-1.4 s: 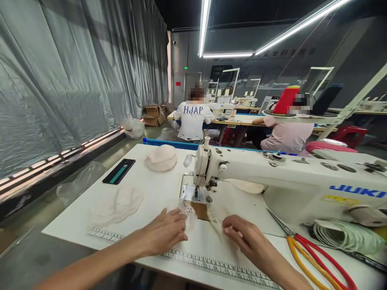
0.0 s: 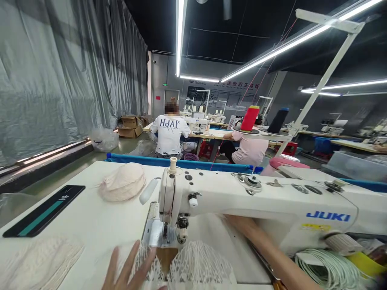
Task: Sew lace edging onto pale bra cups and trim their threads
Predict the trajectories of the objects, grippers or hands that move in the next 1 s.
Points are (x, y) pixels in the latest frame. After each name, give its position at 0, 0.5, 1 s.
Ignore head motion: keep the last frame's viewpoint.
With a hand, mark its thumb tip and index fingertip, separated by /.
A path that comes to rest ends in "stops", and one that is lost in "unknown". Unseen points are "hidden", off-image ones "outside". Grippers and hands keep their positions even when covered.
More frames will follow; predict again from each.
stack of white lace pieces: (201, 266) (213, 285) (195, 287)
right hand: (216, 202)/(214, 194) (230, 217)/(225, 215) unknown

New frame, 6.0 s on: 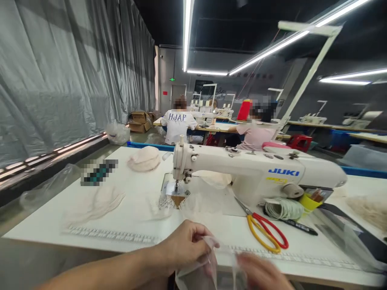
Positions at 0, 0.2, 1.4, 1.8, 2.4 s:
white lace cup piece: (161, 205) (161, 205) (161, 205) (161, 207) (169, 210)
sheer mesh cup lining: (206, 271) (186, 289) (142, 221) (149, 212) (155, 218)
stack of white lace pieces: (200, 208) (200, 208) (200, 208) (192, 207) (204, 195)
left hand: (222, 243)/(219, 251) (203, 256)/(201, 264) (145, 215)/(146, 223) (162, 194)/(162, 196) (165, 193)/(166, 199)

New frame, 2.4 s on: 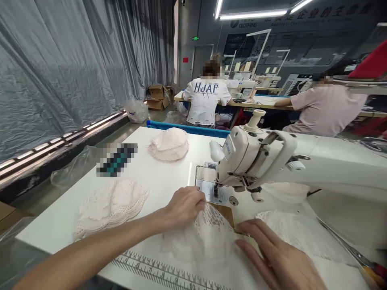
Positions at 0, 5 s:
white lace cup piece: (210, 232) (217, 215)
sheer mesh cup lining: (190, 244) (180, 202)
left hand: (202, 203)/(203, 211) (220, 217)/(211, 214)
right hand: (244, 240)/(240, 231) (238, 246)/(228, 236)

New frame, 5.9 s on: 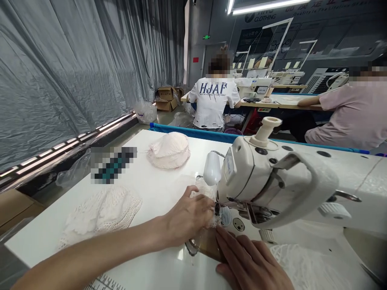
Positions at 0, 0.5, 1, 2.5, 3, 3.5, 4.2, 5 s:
white lace cup piece: (209, 205) (206, 198) (204, 202) (208, 202) (206, 200) (206, 199) (206, 211) (214, 219)
sheer mesh cup lining: (184, 189) (182, 191) (180, 189) (182, 191) (181, 190) (182, 190) (175, 208) (176, 205)
left hand: (211, 219)/(209, 220) (214, 230)/(202, 232) (198, 216)/(195, 225) (214, 251)/(210, 228) (212, 247)/(207, 230) (211, 244)/(207, 228) (218, 275)/(208, 240) (220, 250)/(217, 219)

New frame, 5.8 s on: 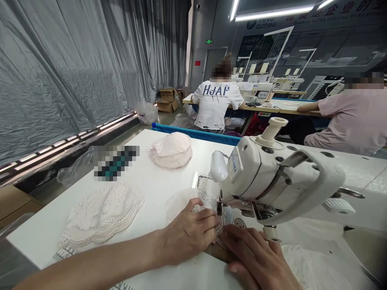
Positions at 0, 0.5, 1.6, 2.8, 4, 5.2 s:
white lace cup piece: (212, 206) (211, 202) (209, 198) (218, 265) (226, 224) (217, 214)
sheer mesh cup lining: (180, 204) (181, 202) (181, 201) (190, 279) (209, 250) (194, 199)
left hand: (213, 229)/(209, 235) (229, 266)/(223, 229) (230, 250)/(220, 228) (211, 237)/(204, 243) (226, 224)/(217, 223) (213, 223)/(215, 233)
right hand: (228, 257)/(220, 235) (230, 260)/(223, 236) (230, 246)/(226, 224) unknown

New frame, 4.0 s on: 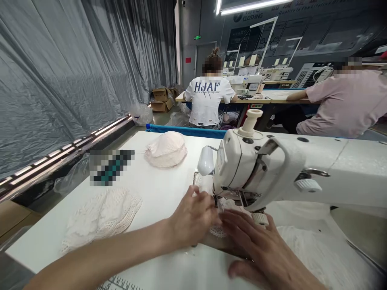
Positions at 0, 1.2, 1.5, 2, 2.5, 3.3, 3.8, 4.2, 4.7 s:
white lace cup piece: (221, 214) (213, 206) (212, 205) (213, 204) (208, 192) (214, 202) (213, 202) (211, 202) (210, 195)
sheer mesh cup lining: (207, 240) (189, 194) (188, 197) (188, 196) (189, 186) (192, 187) (191, 187) (190, 188) (192, 179)
left hand: (221, 215)/(213, 214) (209, 214)/(211, 224) (206, 217)/(207, 230) (212, 220)/(214, 227) (217, 216)/(216, 210) (210, 213)/(211, 220) (205, 211)/(208, 221) (206, 211)/(208, 220) (217, 219)/(211, 195)
right hand: (227, 254)/(219, 223) (238, 238)/(219, 232) (239, 241)/(218, 232) (233, 239)/(220, 231) (226, 227)/(220, 206) (237, 230)/(229, 218) (240, 228)/(231, 221) (237, 231)/(227, 216) (237, 228)/(229, 210)

